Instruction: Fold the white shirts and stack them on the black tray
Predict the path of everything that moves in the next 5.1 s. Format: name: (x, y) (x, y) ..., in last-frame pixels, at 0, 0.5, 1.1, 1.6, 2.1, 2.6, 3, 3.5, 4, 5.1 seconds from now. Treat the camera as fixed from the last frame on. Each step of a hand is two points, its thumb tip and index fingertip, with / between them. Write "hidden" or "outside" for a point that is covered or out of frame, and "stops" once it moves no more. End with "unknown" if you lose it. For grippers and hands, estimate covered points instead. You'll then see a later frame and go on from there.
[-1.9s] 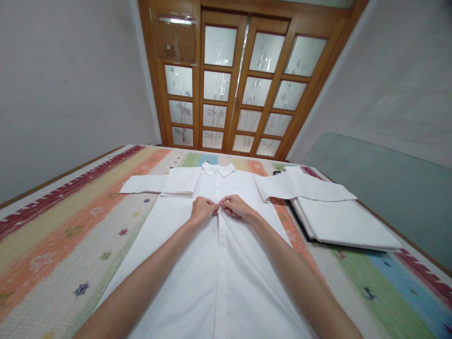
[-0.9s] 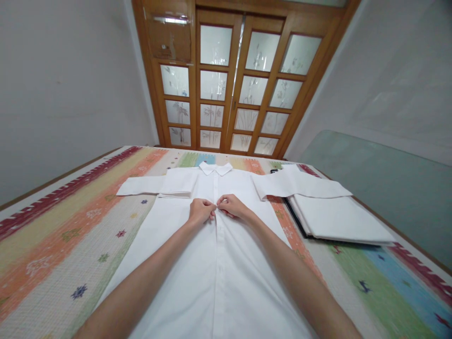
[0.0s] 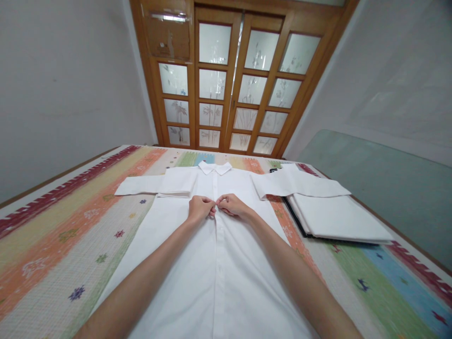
white button-up shirt: (218, 229) (219, 230) (219, 230) (218, 232) (217, 236) stops
left hand: (214, 205)/(215, 207) (213, 205)/(214, 208) (211, 206)/(211, 203) (200, 202)/(200, 197) (201, 213)/(201, 202) (202, 217)/(201, 203) (203, 221)/(202, 205) (201, 219)/(203, 206) (200, 221)/(201, 208) (206, 233)/(213, 232)
right hand: (217, 206)/(217, 206) (217, 209)/(218, 207) (216, 207)/(215, 205) (215, 205)/(217, 206) (213, 209)/(216, 206) (219, 274)/(214, 232) outside/(212, 302) outside outside (216, 229)/(219, 236)

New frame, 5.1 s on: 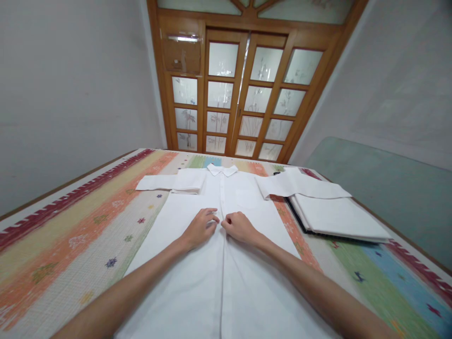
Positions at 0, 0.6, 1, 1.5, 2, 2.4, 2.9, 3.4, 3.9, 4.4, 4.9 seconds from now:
left hand: (214, 224)/(221, 224) (224, 226)/(226, 226) (226, 224)/(223, 225) (226, 226)/(222, 225) (228, 223)/(222, 229) (223, 225)/(222, 229) stops

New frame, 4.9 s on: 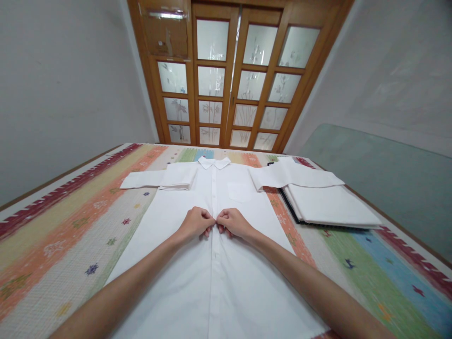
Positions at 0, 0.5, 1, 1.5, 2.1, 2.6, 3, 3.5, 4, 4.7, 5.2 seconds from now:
left hand: (212, 223)/(213, 227) (211, 222)/(212, 226) (213, 221)/(211, 225) (209, 217)/(210, 210) (180, 210)/(177, 198) (157, 206)/(149, 202) (151, 205)/(148, 202) (149, 209)/(147, 203) (165, 212)/(162, 208) unknown
right hand: (218, 222)/(217, 224) (218, 223)/(217, 224) (219, 224)/(217, 224) (215, 222)/(215, 222) (217, 240)/(214, 216) (257, 213)/(263, 201) (269, 211)/(272, 206) (270, 219)/(284, 225) (268, 213)/(272, 213) (219, 253)/(215, 224) (232, 284)/(233, 287)

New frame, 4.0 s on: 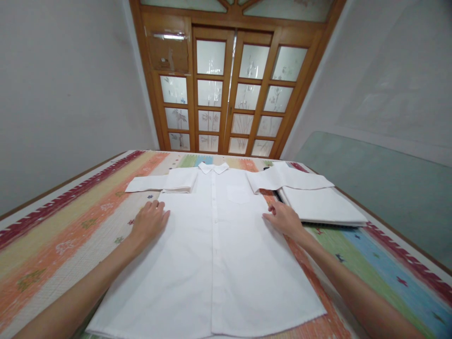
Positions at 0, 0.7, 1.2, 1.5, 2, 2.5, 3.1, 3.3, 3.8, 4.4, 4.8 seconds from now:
right hand: (264, 214)/(268, 214) (219, 250)/(215, 223) (231, 274)/(233, 279) (219, 257)/(223, 258) (228, 256)/(223, 255) (221, 251)/(219, 256) (217, 257)/(219, 255) (218, 257)/(218, 255) (217, 259)/(217, 255) (219, 257)/(219, 257) (217, 254)/(219, 259)

